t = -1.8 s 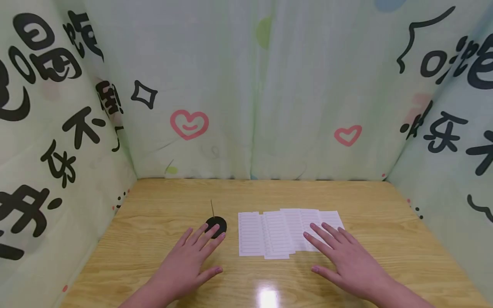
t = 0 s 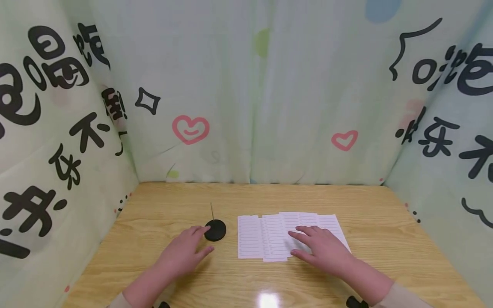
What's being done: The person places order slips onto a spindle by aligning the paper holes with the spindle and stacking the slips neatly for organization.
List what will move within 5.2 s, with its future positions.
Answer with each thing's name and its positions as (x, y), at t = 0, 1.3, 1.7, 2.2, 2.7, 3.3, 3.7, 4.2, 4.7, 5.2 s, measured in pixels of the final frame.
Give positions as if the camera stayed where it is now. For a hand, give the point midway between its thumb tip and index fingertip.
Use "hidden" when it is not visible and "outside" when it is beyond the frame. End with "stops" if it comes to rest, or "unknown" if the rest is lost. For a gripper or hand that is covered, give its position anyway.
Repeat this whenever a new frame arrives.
white lined order slip: (277, 235) (277, 235) (277, 235) (277, 235) (277, 235) (276, 235) (276, 234) (276, 233) (277, 228) (275, 223)
right hand: (295, 240) (291, 229) (289, 226) (287, 221) (286, 220) (284, 221) (285, 223) (284, 216) (285, 207) (285, 202)

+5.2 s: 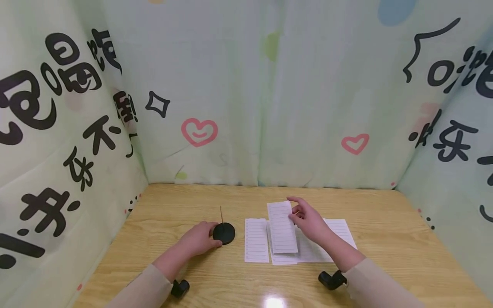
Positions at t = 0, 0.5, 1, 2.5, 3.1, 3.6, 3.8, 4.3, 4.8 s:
white lined order slip: (283, 227) (275, 227) (266, 229) (232, 227) (230, 226) (229, 226) (230, 227) (232, 236) (234, 248)
left hand: (228, 232) (228, 232) (227, 227) (228, 204) (229, 206) (228, 204) (227, 204) (228, 213) (228, 225)
right hand: (294, 206) (287, 206) (277, 206) (245, 204) (243, 202) (243, 202) (243, 203) (244, 212) (242, 224)

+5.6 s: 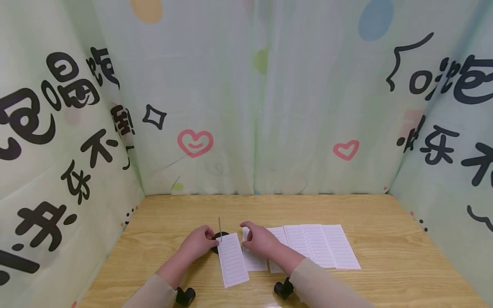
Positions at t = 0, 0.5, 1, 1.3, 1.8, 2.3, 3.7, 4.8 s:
white lined order slip: (256, 260) (256, 260) (254, 250) (255, 251) (256, 249) (255, 248) (255, 232) (250, 233)
right hand: (248, 234) (261, 236) (262, 238) (261, 239) (261, 235) (263, 227) (267, 210) (262, 211)

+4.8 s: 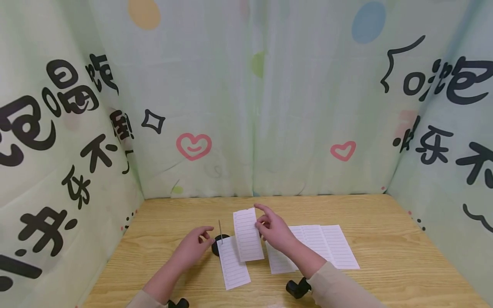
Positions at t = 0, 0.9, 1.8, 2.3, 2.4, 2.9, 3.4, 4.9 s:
white lined order slip: (248, 234) (235, 236) (229, 239) (229, 240) (229, 240) (229, 239) (229, 240) (233, 260)
left hand: (222, 232) (223, 215) (227, 217) (226, 218) (226, 218) (226, 218) (225, 217) (227, 238)
right hand: (261, 212) (249, 212) (243, 215) (243, 215) (243, 215) (242, 215) (243, 215) (243, 237)

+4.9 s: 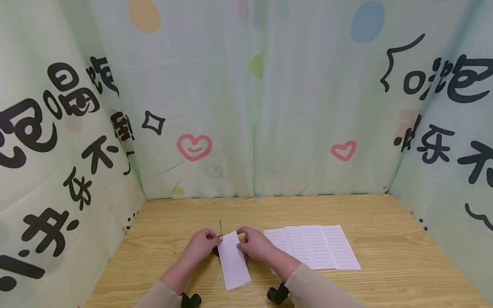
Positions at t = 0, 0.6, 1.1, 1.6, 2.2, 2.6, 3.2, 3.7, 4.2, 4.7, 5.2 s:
white lined order slip: (279, 243) (279, 243) (279, 243) (279, 243) (279, 243) (267, 248) (266, 248) (266, 242) (268, 240) (265, 238) (263, 234)
right hand: (243, 238) (244, 241) (253, 238) (275, 236) (287, 236) (285, 238) (283, 239) (286, 227) (286, 223) (283, 219) (278, 216)

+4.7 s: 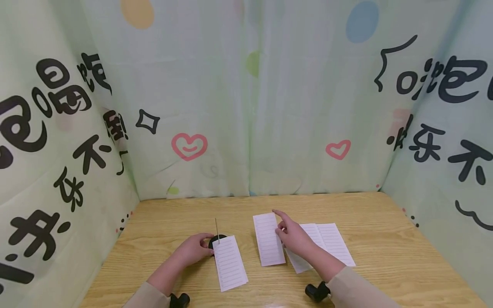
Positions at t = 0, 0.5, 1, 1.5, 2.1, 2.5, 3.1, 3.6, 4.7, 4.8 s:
white lined order slip: (269, 239) (264, 236) (255, 236) (241, 235) (230, 238) (230, 238) (229, 237) (230, 239) (230, 248) (230, 250)
left hand: (222, 242) (222, 241) (219, 233) (218, 220) (224, 215) (225, 217) (224, 217) (223, 217) (222, 223) (223, 224)
right hand: (280, 218) (274, 215) (265, 214) (254, 212) (240, 214) (239, 214) (238, 214) (238, 214) (237, 221) (237, 222)

